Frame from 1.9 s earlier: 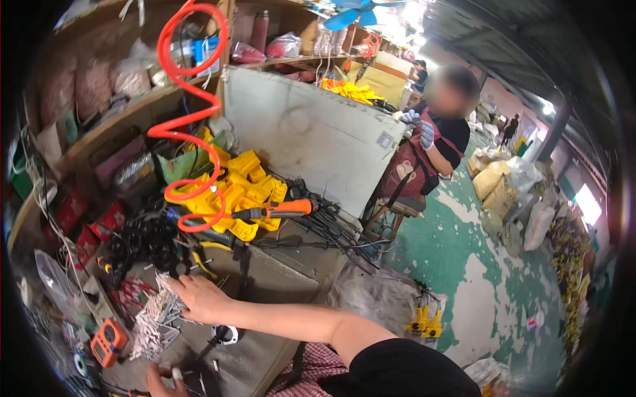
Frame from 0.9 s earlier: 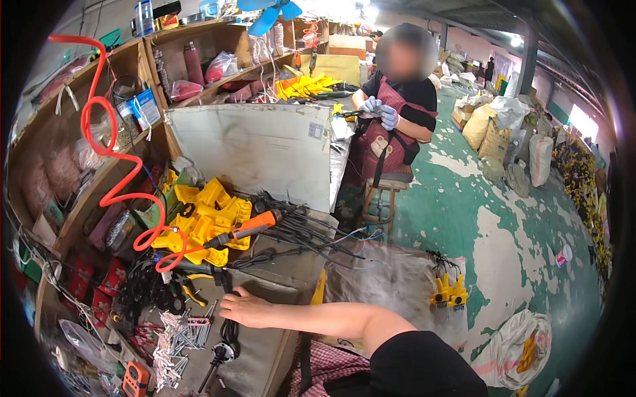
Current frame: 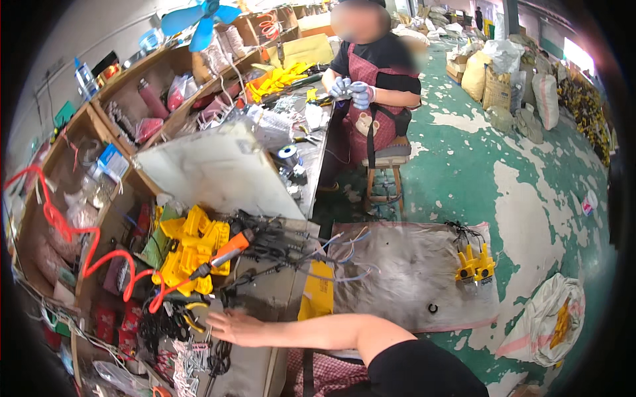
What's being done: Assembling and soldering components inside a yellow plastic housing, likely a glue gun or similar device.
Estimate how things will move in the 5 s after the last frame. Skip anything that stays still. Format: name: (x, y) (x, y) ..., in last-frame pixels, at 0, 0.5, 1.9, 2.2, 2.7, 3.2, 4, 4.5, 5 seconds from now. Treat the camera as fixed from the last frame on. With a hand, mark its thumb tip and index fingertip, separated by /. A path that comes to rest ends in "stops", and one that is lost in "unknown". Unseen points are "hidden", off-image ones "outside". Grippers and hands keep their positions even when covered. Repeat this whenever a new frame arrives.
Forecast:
right hand: (228, 337)/(215, 330) (227, 353)/(223, 348) (235, 357)/(232, 352) (239, 355)/(236, 350) (248, 345)/(244, 345) (237, 372)/(226, 373) outside/(217, 396) (251, 395)/(239, 394) (239, 362)/(214, 356)

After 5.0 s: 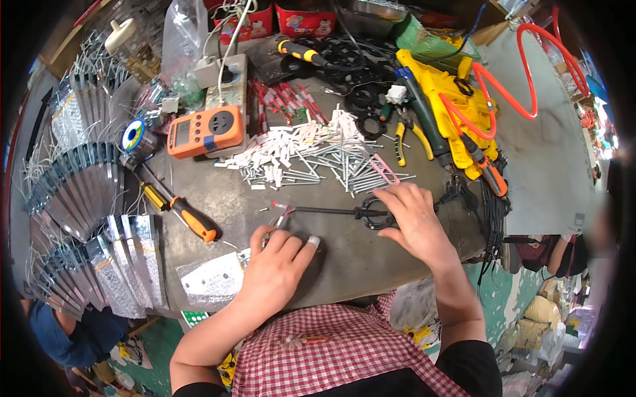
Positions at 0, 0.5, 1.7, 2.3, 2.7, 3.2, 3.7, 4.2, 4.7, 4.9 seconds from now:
black power cord with ring: (378, 212) (408, 188) (441, 214) (443, 201) (444, 192) (457, 224) stops
bubble-wrapped metal heating plate with black base and wires: (234, 275) (232, 277) (351, 242) (279, 279) (231, 279) (233, 276) (231, 274) (229, 274) (243, 268) (247, 269)
left hand: (303, 262)/(314, 244) (300, 270)/(299, 258) (355, 236)/(372, 198) (326, 245)/(330, 204) (300, 263)/(283, 213) (300, 268)/(291, 215) (303, 268)/(284, 221) (303, 269)/(285, 219) (277, 294)/(248, 229) (255, 289)/(247, 251)
right hand: (382, 229)/(379, 195) (417, 201)/(420, 163) (378, 232)/(383, 186) (416, 227)/(409, 201) (450, 198)/(448, 182) (298, 262)/(292, 257) (328, 246)/(328, 237) (311, 232)/(314, 225) (316, 268)/(298, 229) (310, 265)/(287, 227)

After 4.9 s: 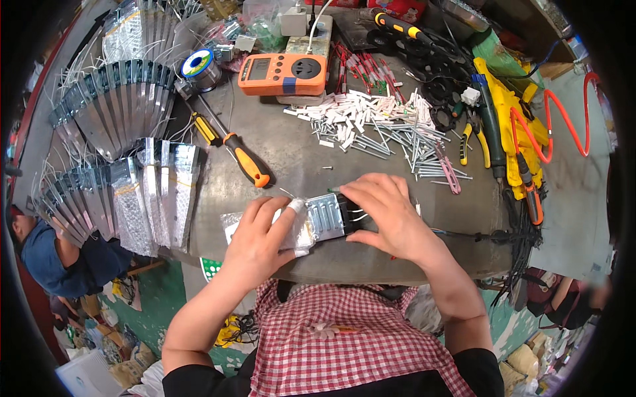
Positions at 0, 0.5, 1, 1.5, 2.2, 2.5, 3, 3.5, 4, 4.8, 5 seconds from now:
bubble-wrapped metal heating plate with black base and wires: (296, 224) (305, 237) (316, 236) (310, 233) (354, 240) (354, 240) (354, 240) hidden hidden hidden hidden
yellow plastic pistol-grip housing: hidden hidden (521, 113) (507, 112) (386, 174) (386, 167) (451, 185) (421, 170) (480, 209) (476, 248) (477, 249)
left hand: (289, 250)/(296, 208) (320, 266)/(324, 205) (356, 264)/(364, 218) (349, 259)/(355, 214) (329, 183)/(324, 158) (330, 188)/(325, 157) (359, 193)/(354, 164) (338, 162)/(331, 141) (388, 185)/(383, 151) (407, 221)/(399, 171) (420, 231)/(412, 182)
right hand: (355, 238)/(346, 192) (356, 262)/(353, 213) (376, 260)/(378, 201) (493, 133)/(505, 118) (453, 195)/(454, 182) (440, 180)/(444, 171) (426, 215)/(425, 200) (394, 204)/(403, 171) (422, 223)/(475, 208) (456, 245)/(467, 223) (451, 245)/(460, 223)

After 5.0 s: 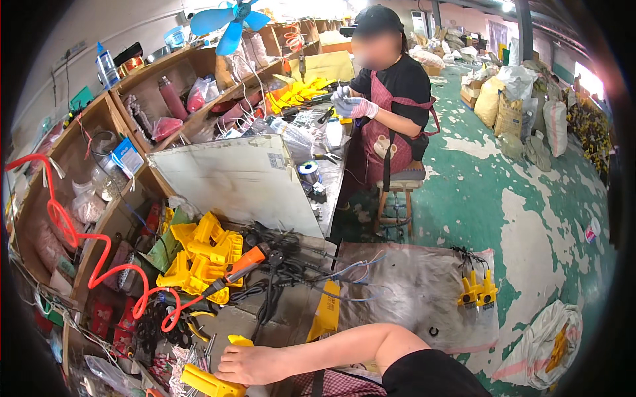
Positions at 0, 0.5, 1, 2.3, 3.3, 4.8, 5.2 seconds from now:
yellow plastic pistol-grip housing: (221, 379) (234, 363) (238, 358) (246, 342) (247, 348) stops
left hand: outside/(208, 383) (233, 388)/(219, 371) (235, 386)/(222, 371) (233, 357)/(235, 350) (232, 367)/(234, 361) stops
right hand: (237, 381)/(220, 374) (250, 371)/(235, 364) (252, 366)/(241, 360) (362, 151)/(369, 148) (340, 148)/(350, 136) (356, 138)/(351, 138) (357, 138)/(353, 138)

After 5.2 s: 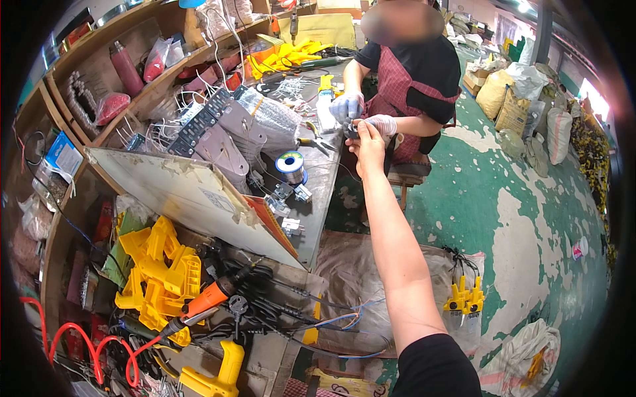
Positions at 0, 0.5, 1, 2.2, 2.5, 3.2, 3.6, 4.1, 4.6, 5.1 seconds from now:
yellow plastic pistol-grip housing: (221, 382) (221, 382) (222, 383) outside outside outside outside outside stops
orange pneumatic screwdriver with coiled hose: (203, 303) (203, 303) (203, 303) hidden hidden hidden hidden (230, 269) (157, 95) (163, 128)
left hand: outside/(207, 388) outside/(205, 388) outside/(209, 388) outside outside outside outside outside stops
right hand: (360, 122)/(354, 122) (359, 127)/(351, 126) (357, 130)/(350, 131) outside/(220, 396) outside outside outside (221, 291)/(198, 280) (118, 85)/(120, 65) (115, 125)/(117, 96)

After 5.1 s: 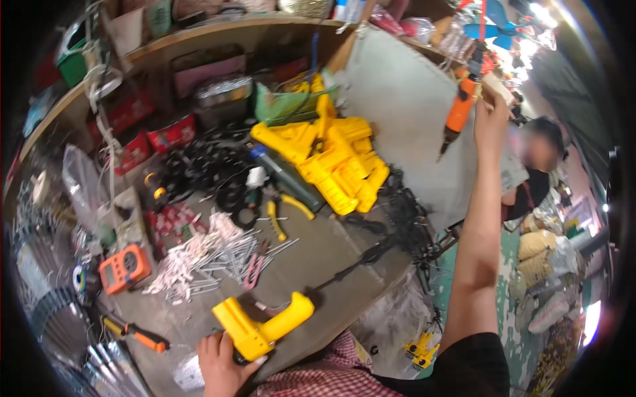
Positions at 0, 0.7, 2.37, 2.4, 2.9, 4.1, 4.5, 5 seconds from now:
yellow plastic pistol-grip housing: (254, 331) (263, 331) (269, 337) (269, 336) (265, 335) stops
dark green electric screwdriver: (290, 181) (341, 190) (326, 289) (325, 289) (320, 288) (333, 316) stops
left hand: (263, 361)/(230, 337) (266, 361)/(237, 338) (270, 365)/(239, 337) (271, 365)/(239, 337) (271, 365)/(238, 339) (247, 367)/(231, 339) (249, 361)/(233, 332) (250, 359)/(236, 332)
right hand: (478, 94)/(486, 86) (342, 180)/(335, 169) (357, 264)/(340, 249) (357, 264)/(341, 250) (351, 261)/(335, 249) (368, 290)/(349, 274) (366, 289)/(352, 273) (368, 290)/(354, 276)

